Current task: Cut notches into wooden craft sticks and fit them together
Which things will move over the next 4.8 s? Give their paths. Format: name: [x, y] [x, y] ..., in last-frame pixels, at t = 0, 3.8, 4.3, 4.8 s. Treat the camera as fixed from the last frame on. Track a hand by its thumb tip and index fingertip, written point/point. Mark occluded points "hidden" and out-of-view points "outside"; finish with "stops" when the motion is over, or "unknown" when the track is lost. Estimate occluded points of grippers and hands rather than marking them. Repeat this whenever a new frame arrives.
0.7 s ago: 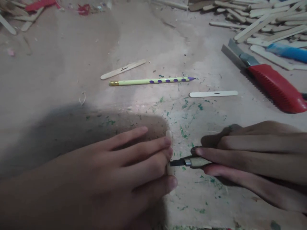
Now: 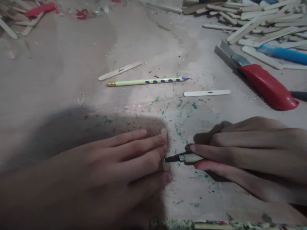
wooden-handled carving knife: [192, 158] [187, 156] [186, 151] [181, 152]
right hand: [210, 159]/[192, 157] [194, 156]/[186, 153] [195, 149]/[177, 145] [178, 167]/[159, 154]

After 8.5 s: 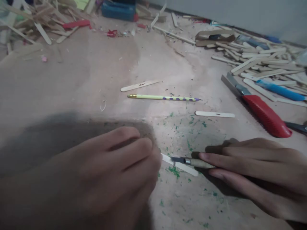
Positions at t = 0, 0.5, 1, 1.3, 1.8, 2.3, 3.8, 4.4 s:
wooden-handled carving knife: [198, 163] [200, 162] [204, 162] [202, 163] [201, 162] stops
right hand: [218, 165]/[193, 156] [214, 166]/[194, 160] [226, 164]/[203, 159] [224, 165]/[200, 159] [225, 167]/[198, 158] [228, 168]/[199, 159] [224, 166]/[198, 155] [217, 166]/[196, 158]

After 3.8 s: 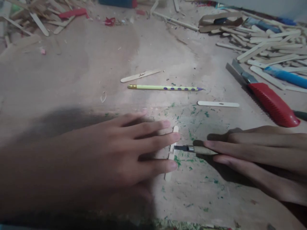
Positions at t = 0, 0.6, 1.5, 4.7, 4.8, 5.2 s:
left hand: [155, 192]/[171, 168] [171, 208]/[179, 177] [155, 184]/[171, 166] [148, 161]/[153, 164] [148, 160]/[153, 163] [151, 161]/[150, 171]
right hand: [225, 153]/[199, 143] [218, 155]/[196, 147] [219, 154]/[198, 144] [224, 158]/[194, 151] [224, 158]/[193, 151] [226, 160]/[197, 151]

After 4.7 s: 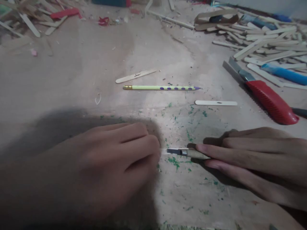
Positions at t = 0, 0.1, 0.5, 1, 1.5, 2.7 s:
wooden-handled carving knife: [195, 154] [194, 154] [194, 156] [194, 154] [196, 152] [205, 133]
wooden craft stick: [166, 151] [166, 151] [167, 152] [167, 148] [165, 146] [156, 146]
left hand: [145, 165]/[150, 167] [145, 164]/[151, 165] [148, 165]/[147, 174] [139, 175]/[156, 177] [159, 201]/[159, 205] [169, 219]/[158, 208]
right hand: [223, 159]/[193, 152] [223, 159]/[192, 153] [225, 161]/[195, 152] [205, 159]/[190, 151] [208, 159]/[190, 150] [214, 143]/[197, 135]

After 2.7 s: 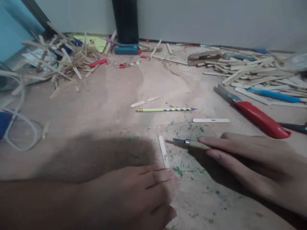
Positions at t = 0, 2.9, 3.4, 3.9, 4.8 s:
wooden-handled carving knife: [197, 145] [224, 161] stops
wooden craft stick: [165, 157] [186, 124] [192, 125] [185, 127] [209, 133]
notched wooden craft stick: [211, 120] hidden [252, 152] [227, 150] [232, 122]
left hand: [177, 214]/[168, 211] [175, 141]/[179, 146] [184, 139]/[192, 147] [177, 143]/[177, 144] [205, 151]/[194, 155]

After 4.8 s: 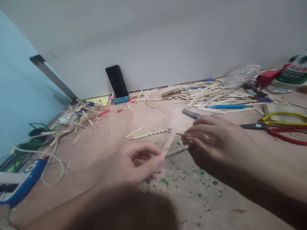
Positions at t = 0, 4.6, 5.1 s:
wooden craft stick: [167, 146] [166, 173] [167, 173]
notched wooden craft stick: [188, 135] [181, 136] [181, 136]
left hand: [164, 157]/[164, 163] [153, 167]/[163, 181] [155, 168]/[161, 183]

